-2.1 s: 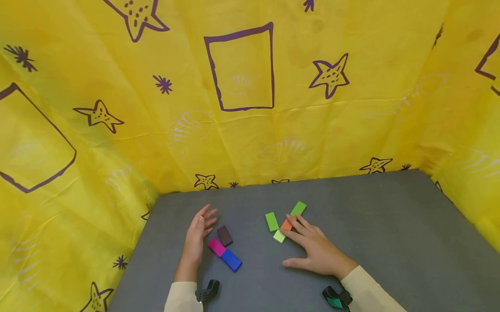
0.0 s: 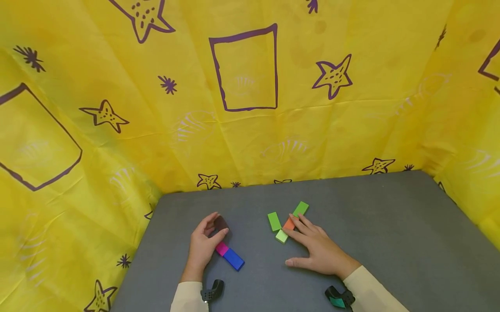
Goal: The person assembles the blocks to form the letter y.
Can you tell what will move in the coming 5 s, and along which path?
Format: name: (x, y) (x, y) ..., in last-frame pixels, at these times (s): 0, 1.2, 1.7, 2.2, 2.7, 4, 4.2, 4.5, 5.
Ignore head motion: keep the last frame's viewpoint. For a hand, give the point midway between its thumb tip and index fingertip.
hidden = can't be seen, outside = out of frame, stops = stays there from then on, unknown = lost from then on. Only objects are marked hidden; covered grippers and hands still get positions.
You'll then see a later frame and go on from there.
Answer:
brown block: (220, 224) (219, 224) (219, 223) (221, 221) (222, 220) (233, 216) (237, 215) (243, 211) (251, 206)
left hand: (219, 223) (217, 223) (217, 222) (220, 221) (222, 221) (234, 216) (237, 215) (242, 212) (250, 206)

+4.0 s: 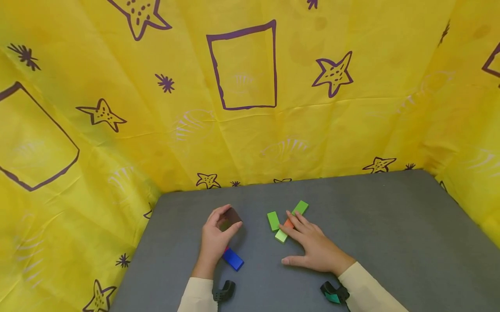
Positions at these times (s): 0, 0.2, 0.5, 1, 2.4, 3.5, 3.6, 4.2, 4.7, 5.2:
brown block: (232, 216) (235, 215) (242, 211) (250, 206) (264, 200) (267, 203) stops
left hand: (233, 216) (236, 214) (241, 211) (249, 206) (263, 198) (264, 200) (264, 200) (265, 201) (264, 198) (251, 189)

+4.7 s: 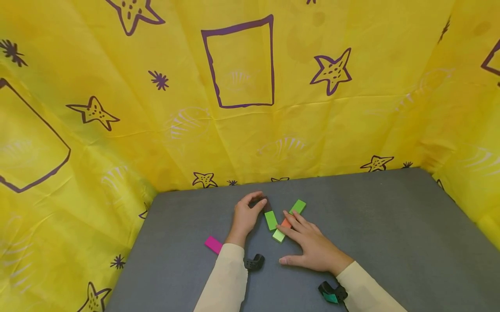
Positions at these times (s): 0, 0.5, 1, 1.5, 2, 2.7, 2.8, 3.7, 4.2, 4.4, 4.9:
left hand: (261, 197) (248, 189) (227, 185) (208, 195) (196, 208) (192, 223) (192, 225) (211, 239) (210, 245) (209, 244) (205, 238)

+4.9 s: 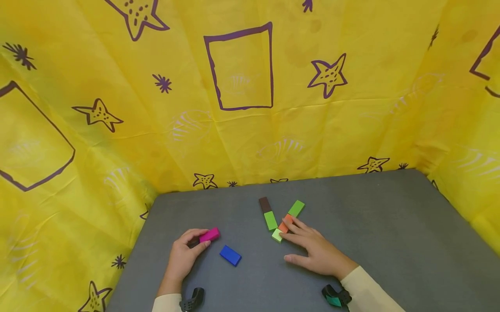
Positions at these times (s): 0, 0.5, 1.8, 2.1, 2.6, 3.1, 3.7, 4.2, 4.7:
magenta block: (209, 235) (215, 232) (247, 234) (261, 241) (267, 247) stops
left hand: (205, 238) (211, 235) (245, 238) (259, 245) (265, 253) stops

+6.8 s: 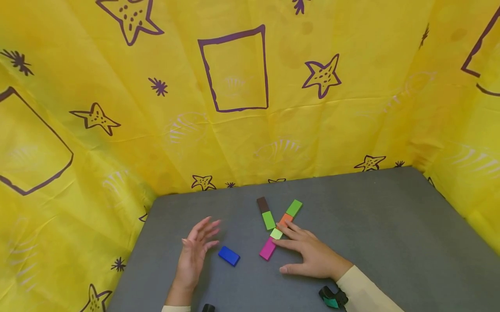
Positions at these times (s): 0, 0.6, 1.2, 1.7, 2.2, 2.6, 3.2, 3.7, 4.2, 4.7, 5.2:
blue block: (229, 256) (229, 256) (229, 257) (229, 259) (228, 256) (225, 248) (225, 241) (232, 249) (248, 260) (255, 267) (256, 269)
left hand: (194, 228) (205, 234) (223, 248) (230, 257) (230, 255) (223, 248) (225, 242) (232, 248) (250, 257) (257, 264) (245, 264)

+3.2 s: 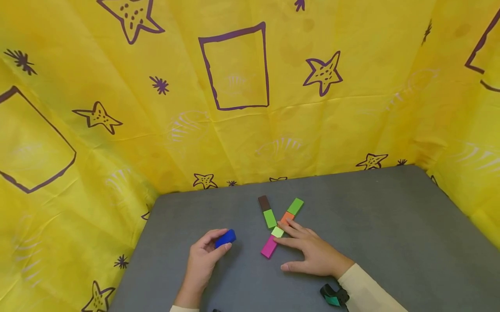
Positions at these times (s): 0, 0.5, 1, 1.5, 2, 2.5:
blue block: (225, 238) (232, 245) (248, 256) (255, 264) (256, 265) hidden
left hand: (226, 240) (233, 246) (251, 255) (258, 262) (246, 262) unknown

